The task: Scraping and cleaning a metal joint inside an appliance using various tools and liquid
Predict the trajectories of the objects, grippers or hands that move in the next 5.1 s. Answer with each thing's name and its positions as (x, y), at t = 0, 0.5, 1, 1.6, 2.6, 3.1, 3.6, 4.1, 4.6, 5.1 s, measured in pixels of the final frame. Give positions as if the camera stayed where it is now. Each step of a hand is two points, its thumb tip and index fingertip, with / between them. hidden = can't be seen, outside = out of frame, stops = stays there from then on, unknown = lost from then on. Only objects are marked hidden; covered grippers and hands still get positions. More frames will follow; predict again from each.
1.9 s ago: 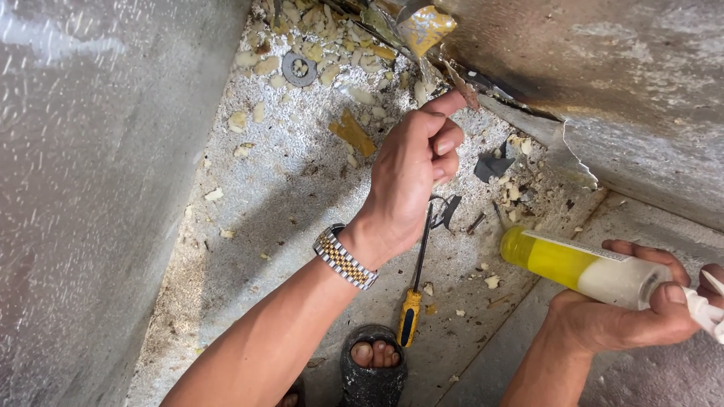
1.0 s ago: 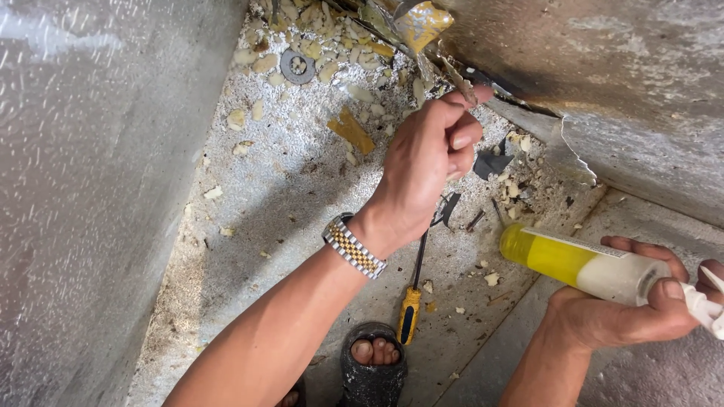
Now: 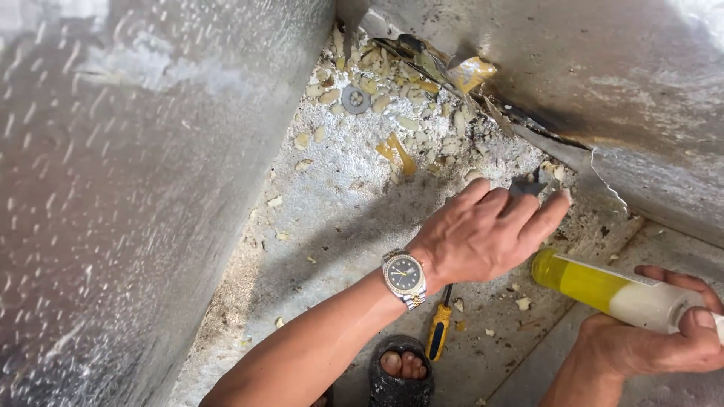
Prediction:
left hand: (542, 227)/(563, 192) (530, 226)/(561, 200) (539, 222)/(556, 187) (526, 210)/(548, 178) (496, 145)/(519, 151) (497, 133)/(528, 133) (498, 137)/(527, 134) (493, 136)/(526, 134) (495, 137)/(497, 162) (497, 139)/(525, 133)
right hand: (697, 317)/(673, 298) (695, 316)/(718, 300) (697, 318)/outside (698, 315)/(723, 300) (700, 317)/outside (699, 317)/(711, 307) (699, 317)/(696, 312) (701, 318)/(693, 312) (701, 319)/(710, 309) (702, 318)/outside

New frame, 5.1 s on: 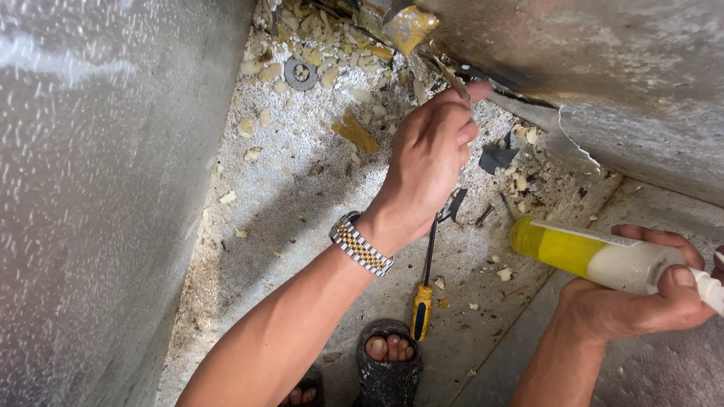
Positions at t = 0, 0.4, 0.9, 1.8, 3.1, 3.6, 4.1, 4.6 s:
left hand: (458, 109)/(489, 99) (439, 116)/(459, 96) (467, 130)/(486, 113) (466, 119)/(492, 97) (460, 117)/(487, 102) (461, 112)/(491, 101) (461, 113)/(490, 106) (462, 115)/(492, 97)
right hand: (681, 278)/(705, 261) (681, 278)/(719, 259) (680, 279)/(691, 268) (681, 278)/(695, 269) (683, 279)/(686, 267) (682, 277)/(689, 264) (681, 279)/(703, 264) (681, 280)/(672, 271)

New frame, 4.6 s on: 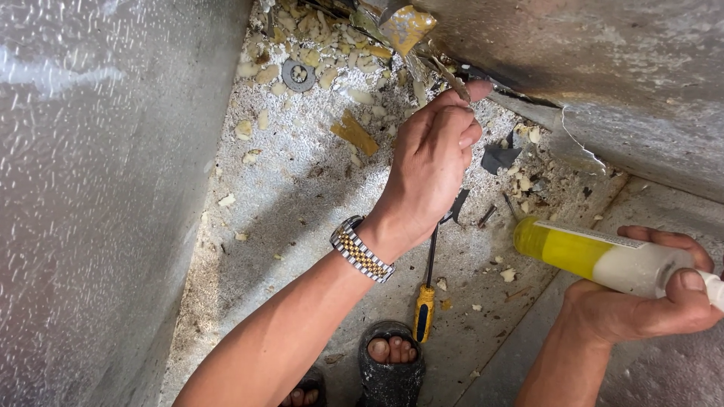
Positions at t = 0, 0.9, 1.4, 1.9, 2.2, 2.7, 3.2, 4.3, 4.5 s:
spray bottle with yellow liquid: (620, 263) (618, 262) (618, 263) (620, 262) (620, 262) (619, 263) (524, 245) (488, 210) (487, 209)
left hand: (461, 114)/(492, 95) (460, 117)/(492, 99) (462, 112)/(494, 98) (463, 102)/(494, 96) (455, 114)/(486, 96) (461, 101)/(492, 93) (464, 104)/(492, 97) (440, 130)/(473, 114) (444, 126)/(475, 118)
right hand: (688, 281)/(678, 271) (688, 280)/(667, 269) (688, 279)/(680, 271) (690, 279)/(682, 268) (688, 276)/(692, 271) (687, 274)/(712, 267) (534, 233)/(557, 192) (495, 178)/(504, 151) (491, 180)/(497, 158)

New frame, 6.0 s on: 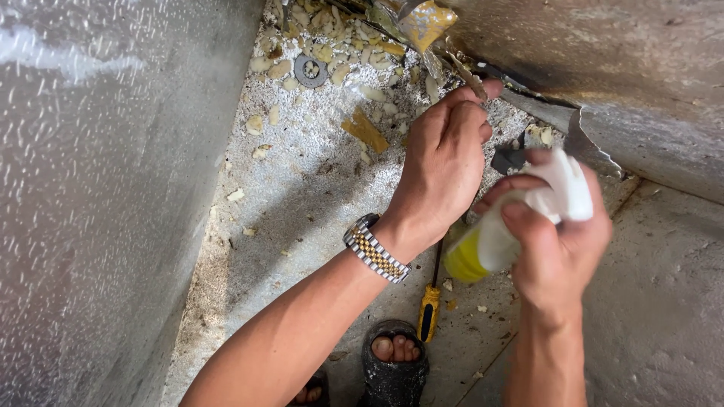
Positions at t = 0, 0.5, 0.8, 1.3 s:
spray bottle with yellow liquid: (506, 230) (618, 282) (614, 285) (594, 290)
right hand: (514, 210)/(533, 161) (695, 313)/outside (660, 301)/(691, 277) (598, 303)/(624, 270)

